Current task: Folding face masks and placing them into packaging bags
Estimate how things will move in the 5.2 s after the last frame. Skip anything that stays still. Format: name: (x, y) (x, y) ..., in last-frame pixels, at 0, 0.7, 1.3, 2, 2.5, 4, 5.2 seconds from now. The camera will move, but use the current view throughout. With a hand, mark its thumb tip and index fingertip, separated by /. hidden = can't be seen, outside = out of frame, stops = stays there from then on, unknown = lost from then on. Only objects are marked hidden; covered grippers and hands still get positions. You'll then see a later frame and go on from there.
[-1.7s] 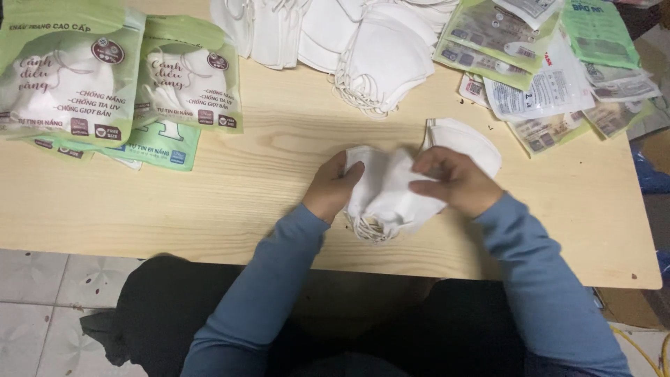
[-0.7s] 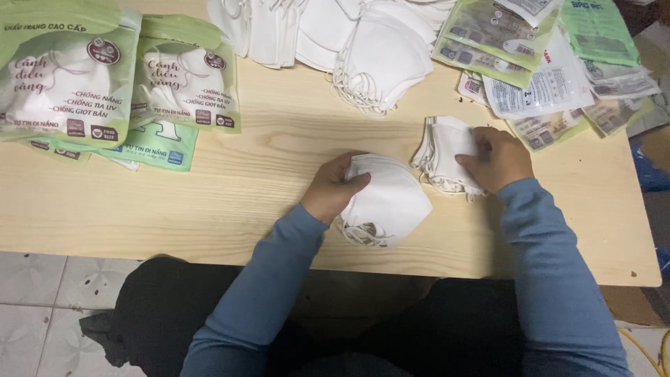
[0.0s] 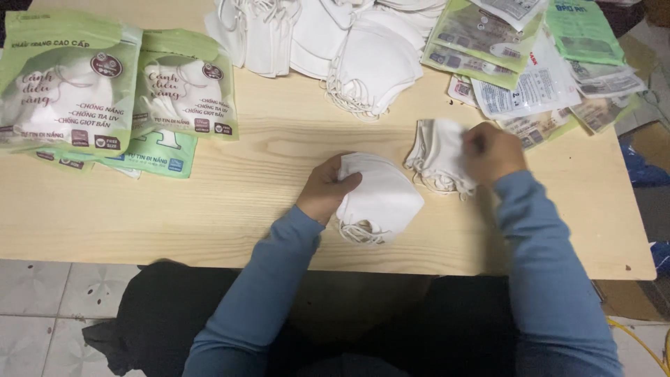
stack of white face masks: (378, 197) (372, 195) (394, 145) (373, 162) (373, 166) (366, 169) (368, 178)
single white face mask: (448, 153) (376, 189) hidden hidden hidden hidden hidden
left hand: (365, 172)/(359, 152) (371, 169)/(357, 150) (363, 148)/(338, 121) (377, 189)/(346, 118) (374, 193)/(339, 128) (353, 150)/(366, 139) (350, 159)/(363, 146)
right hand: (467, 145)/(465, 141) (386, 190)/(384, 180) (410, 149)/(418, 135) (377, 198)/(386, 138) (372, 191)/(390, 135) (410, 173)/(405, 144) (408, 169)/(409, 130)

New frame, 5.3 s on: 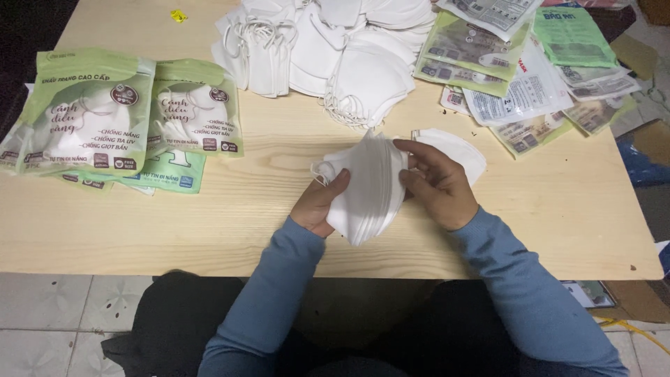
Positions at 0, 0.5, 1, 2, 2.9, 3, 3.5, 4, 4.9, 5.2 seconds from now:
right hand: (401, 176)/(395, 144) (399, 183)/(393, 160) (401, 176)/(395, 150) (405, 175)/(402, 138) (396, 184)/(393, 158) (396, 182)/(394, 159) (393, 190)/(391, 157) (404, 180)/(401, 144) (398, 183)/(391, 161) (400, 182)/(397, 160)

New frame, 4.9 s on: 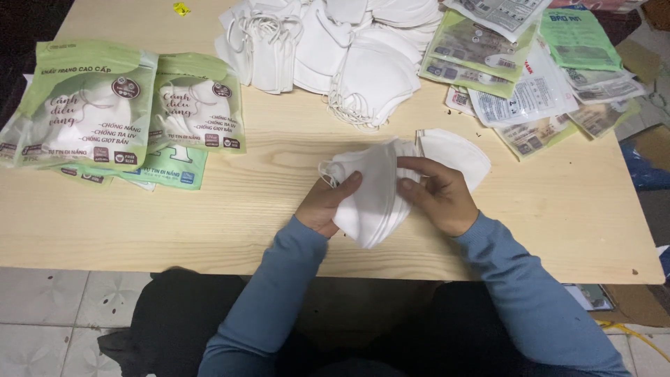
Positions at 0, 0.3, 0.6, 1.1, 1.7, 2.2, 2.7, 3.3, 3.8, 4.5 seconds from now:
stack of white face masks: (371, 192) (371, 192) (372, 191) (373, 191) (370, 203) (355, 187) (371, 186) (368, 194) (365, 190) (342, 158)
single white face mask: hidden hidden hidden hidden hidden (427, 161) (451, 173) stops
left hand: (361, 171)/(370, 158) (361, 168)/(369, 156) (361, 170)/(369, 157) (361, 168)/(370, 156) (376, 180)/(375, 169) (362, 173)/(349, 164) (371, 198)/(357, 165) (378, 233)/(349, 144) (368, 209)/(354, 146) (354, 170)/(337, 154)
right hand: (402, 183)/(396, 160) (404, 182)/(401, 159) (401, 185)/(408, 136) (397, 190)/(408, 134) (389, 205)/(378, 188) (459, 153)/(447, 145) (386, 224)/(404, 138) (369, 207)/(371, 183) (386, 206)/(380, 182) (571, 162)/(578, 149)

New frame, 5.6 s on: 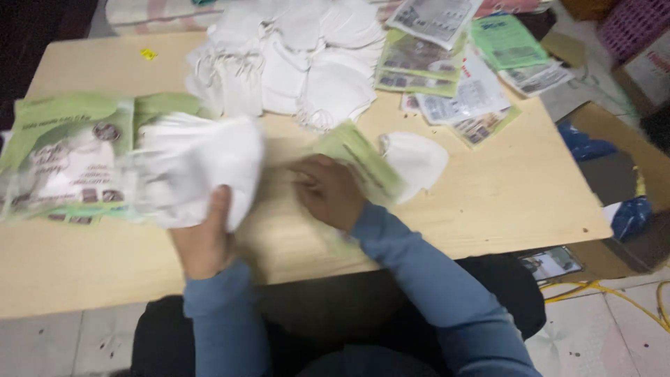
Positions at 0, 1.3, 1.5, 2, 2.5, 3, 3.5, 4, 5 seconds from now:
stack of white face masks: (199, 171) (433, 157) (426, 158) (357, 172) (312, 209) (299, 237) (271, 254) (83, 328) (64, 303)
green mask packaging bag: (351, 178) (282, 216) (274, 217) (265, 212) (259, 215) (272, 226) (281, 247) (82, 320) (67, 290)
left hand: (219, 186)/(176, 175) (340, 188)/(324, 189) (322, 215)/(309, 199) (310, 218)/(300, 205) (276, 219)/(280, 218) (311, 232)/(306, 223) (256, 251)/(202, 220) (67, 347)/(46, 364) (92, 263)/(59, 257)
right hand: (297, 185)/(288, 167) (434, 158)/(436, 133) (427, 160)/(431, 136) (353, 161)/(350, 154) (315, 214)/(316, 190) (294, 229)/(297, 208) (273, 244)/(270, 224) (271, 231)/(265, 220) (418, 150)/(424, 141)

